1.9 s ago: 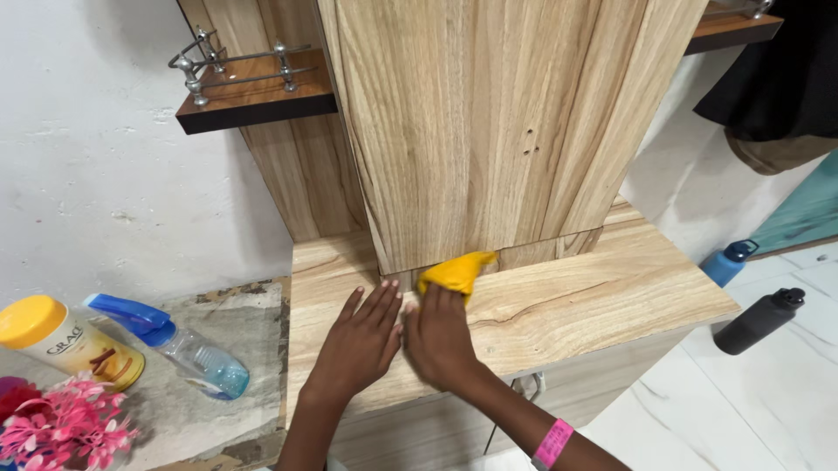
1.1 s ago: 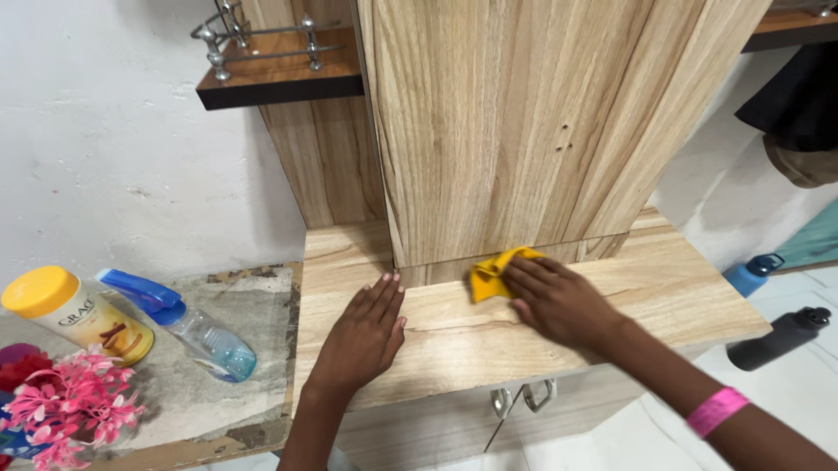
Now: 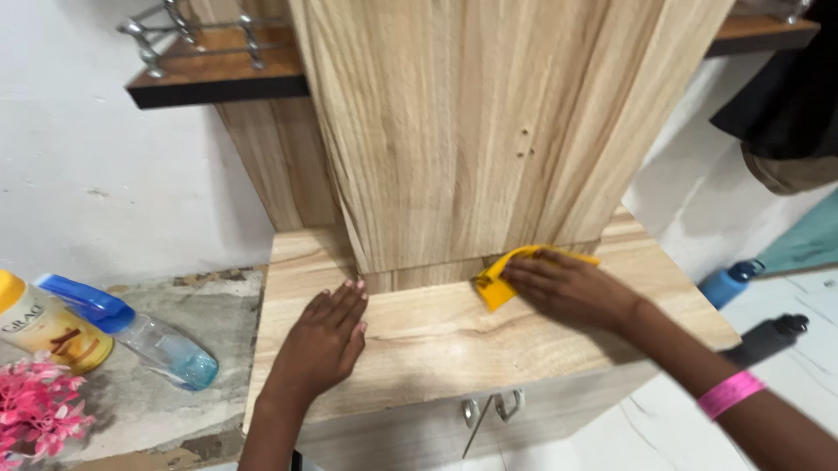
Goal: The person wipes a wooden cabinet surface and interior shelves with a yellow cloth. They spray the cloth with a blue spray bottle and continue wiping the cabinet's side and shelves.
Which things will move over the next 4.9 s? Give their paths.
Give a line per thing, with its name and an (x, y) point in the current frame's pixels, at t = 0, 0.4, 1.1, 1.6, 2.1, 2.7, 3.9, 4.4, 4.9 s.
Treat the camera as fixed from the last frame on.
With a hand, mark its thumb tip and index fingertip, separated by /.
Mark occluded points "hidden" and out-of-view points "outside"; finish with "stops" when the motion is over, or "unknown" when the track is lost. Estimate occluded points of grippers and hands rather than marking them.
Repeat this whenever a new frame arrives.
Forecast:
yellow cloth: (507, 275) (477, 279) (539, 277) (588, 265) (592, 269) (581, 243) (573, 225) (606, 223) (624, 212)
left hand: (362, 325)/(364, 295) (366, 322)/(364, 291) (372, 322)/(367, 298) (382, 339)/(371, 306) (558, 326)/(548, 288) (611, 301)/(603, 261) (609, 295)/(602, 264) (587, 303)/(581, 267) (567, 293)/(560, 259)
right hand: (533, 298)/(507, 277) (504, 301)/(484, 276) (573, 291)/(552, 281) (604, 293)/(604, 272) (606, 261)/(587, 249) (592, 228)/(562, 229) (586, 205)/(555, 210) (619, 214)/(602, 190) (632, 214)/(619, 195)

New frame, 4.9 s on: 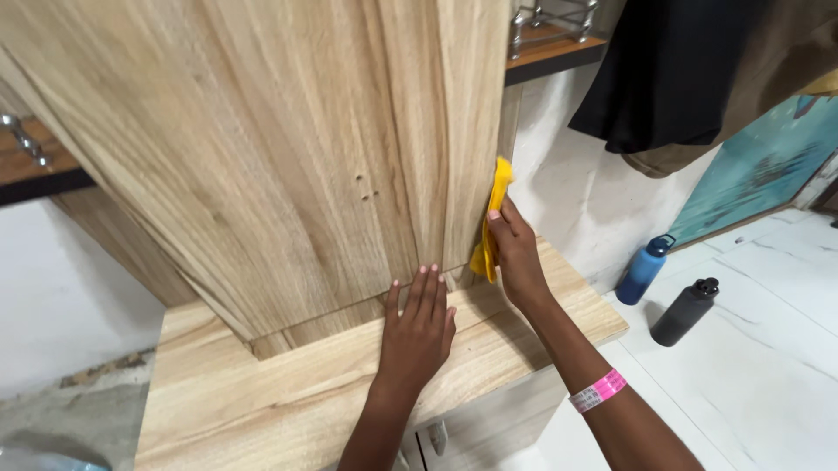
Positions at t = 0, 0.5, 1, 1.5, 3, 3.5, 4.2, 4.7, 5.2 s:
yellow cloth: (492, 218) (432, 286) (321, 327) (260, 329) (234, 328) (239, 272) (240, 319) (205, 327) (169, 335)
left hand: (451, 310)/(439, 277) (416, 308)/(405, 287) (298, 344)/(290, 335) (220, 357)/(237, 341) (179, 384)/(202, 362) (153, 406)/(162, 378) (169, 398)/(184, 376) (143, 365)/(157, 347) (111, 370)/(110, 355)
right hand: (497, 219)/(488, 201) (424, 304)/(422, 286) (317, 357)/(313, 334) (278, 391)/(256, 363) (249, 386)/(221, 353) (238, 313)/(241, 298) (244, 354)/(241, 339) (158, 392)/(148, 364) (176, 362)/(180, 313)

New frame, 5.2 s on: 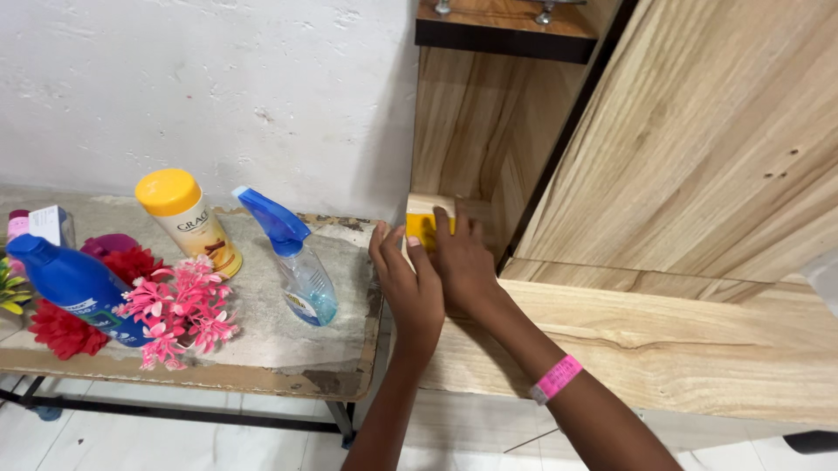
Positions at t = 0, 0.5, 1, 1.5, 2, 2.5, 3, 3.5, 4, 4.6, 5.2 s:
yellow cloth: (426, 228) (425, 230) (395, 221) (452, 205) (469, 202) (444, 201) (439, 210) (417, 228) (429, 210) (454, 217) (402, 214)
left hand: (413, 240)/(401, 226) (413, 242)/(411, 232) (454, 264)/(452, 247) (464, 256)/(444, 235) (454, 255)/(440, 234) (471, 260)/(451, 235) (454, 258)/(440, 234) (453, 263)/(443, 236) (453, 260)/(438, 234) (453, 259)/(443, 237) (460, 263)/(450, 238)
right hand: (425, 254)/(438, 212) (425, 260)/(436, 233) (406, 241)/(404, 218) (419, 231)/(450, 205) (410, 239)/(443, 241) (412, 224)/(441, 204) (409, 242)/(415, 213) (414, 260)/(409, 234) (418, 240)/(427, 203) (446, 237)/(465, 211) (408, 245)/(412, 214)

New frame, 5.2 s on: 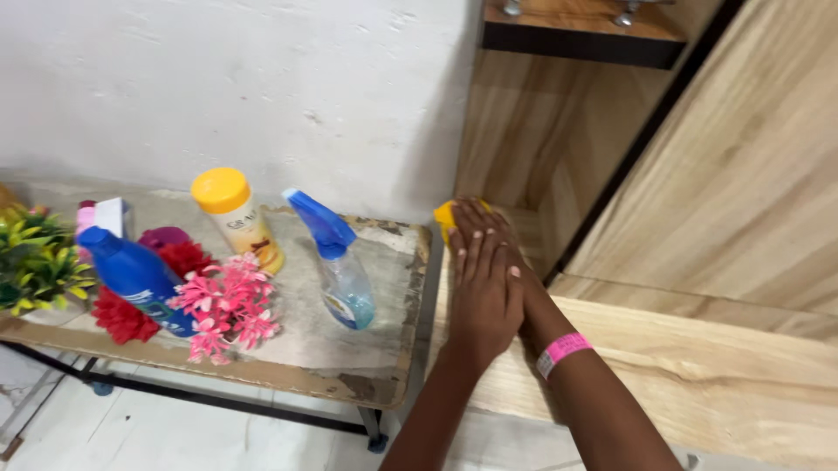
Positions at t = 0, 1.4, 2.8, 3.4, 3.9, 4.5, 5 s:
yellow cloth: (449, 216) (474, 213) (506, 259) (510, 226) (510, 231) (493, 244) (465, 209)
left hand: (513, 272)/(502, 245) (496, 263)/(470, 234) (547, 293)/(524, 254) (536, 258)/(521, 228) (534, 258)/(519, 223) (510, 272)/(496, 235) (496, 224)/(467, 200)
right hand: (455, 249)/(459, 217) (466, 232)/(481, 202) (471, 288)/(489, 253) (480, 261)/(496, 230) (477, 269)/(494, 233) (456, 275)/(478, 236) (434, 248)/(452, 209)

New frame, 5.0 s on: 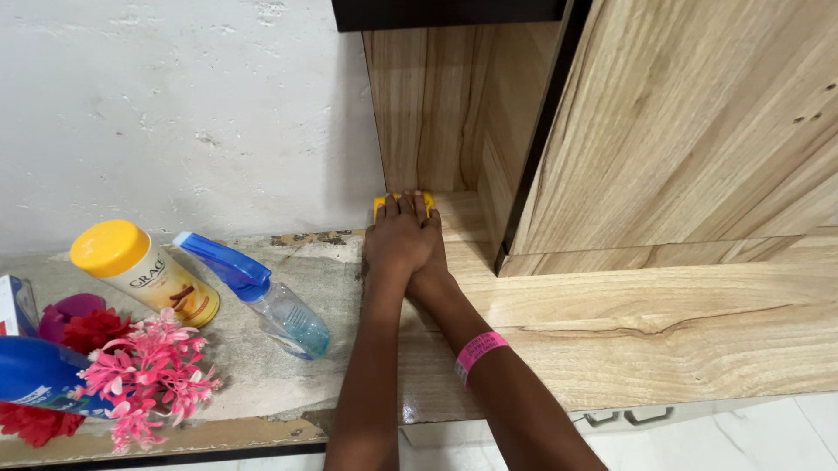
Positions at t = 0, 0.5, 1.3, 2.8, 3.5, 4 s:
yellow cloth: (401, 203) (410, 214) (412, 277) (420, 280) (427, 213) (431, 202)
left hand: (434, 213)/(402, 192) (440, 226)/(408, 201) (450, 292)/(410, 259) (462, 285)/(427, 258) (470, 225)/(437, 198) (470, 217)/(439, 191)
right hand: (377, 250)/(388, 205) (384, 267)/(388, 217) (389, 348)/(387, 283) (402, 338)/(400, 302) (413, 246)/(416, 209) (422, 245)/(425, 204)

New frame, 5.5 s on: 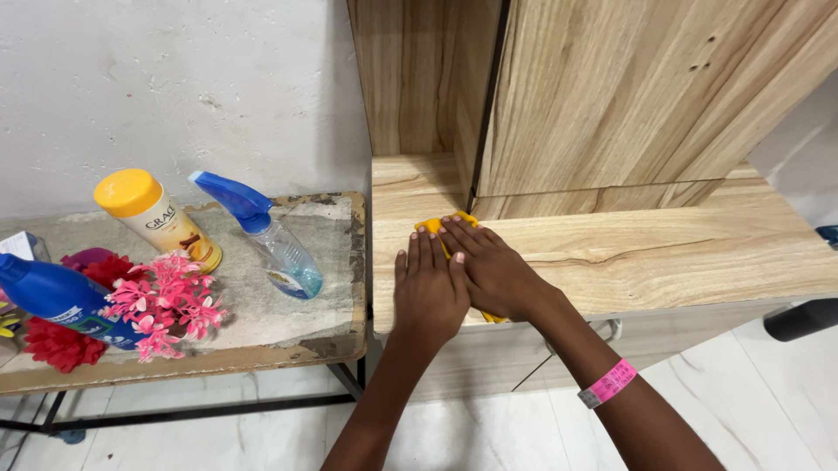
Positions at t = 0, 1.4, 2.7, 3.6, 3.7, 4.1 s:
yellow cloth: (452, 235) (488, 256) (518, 242) (546, 233) (551, 251) (555, 223)
left hand: (457, 258)/(430, 236) (464, 278)/(446, 245) (502, 273)/(482, 239) (527, 262)/(504, 233) (535, 282)/(511, 246) (539, 252)/(518, 219)
right hand: (451, 265)/(443, 229) (479, 286)/(491, 248) (510, 269)/(515, 231) (543, 263)/(544, 226) (550, 281)/(550, 241) (552, 249)/(554, 215)

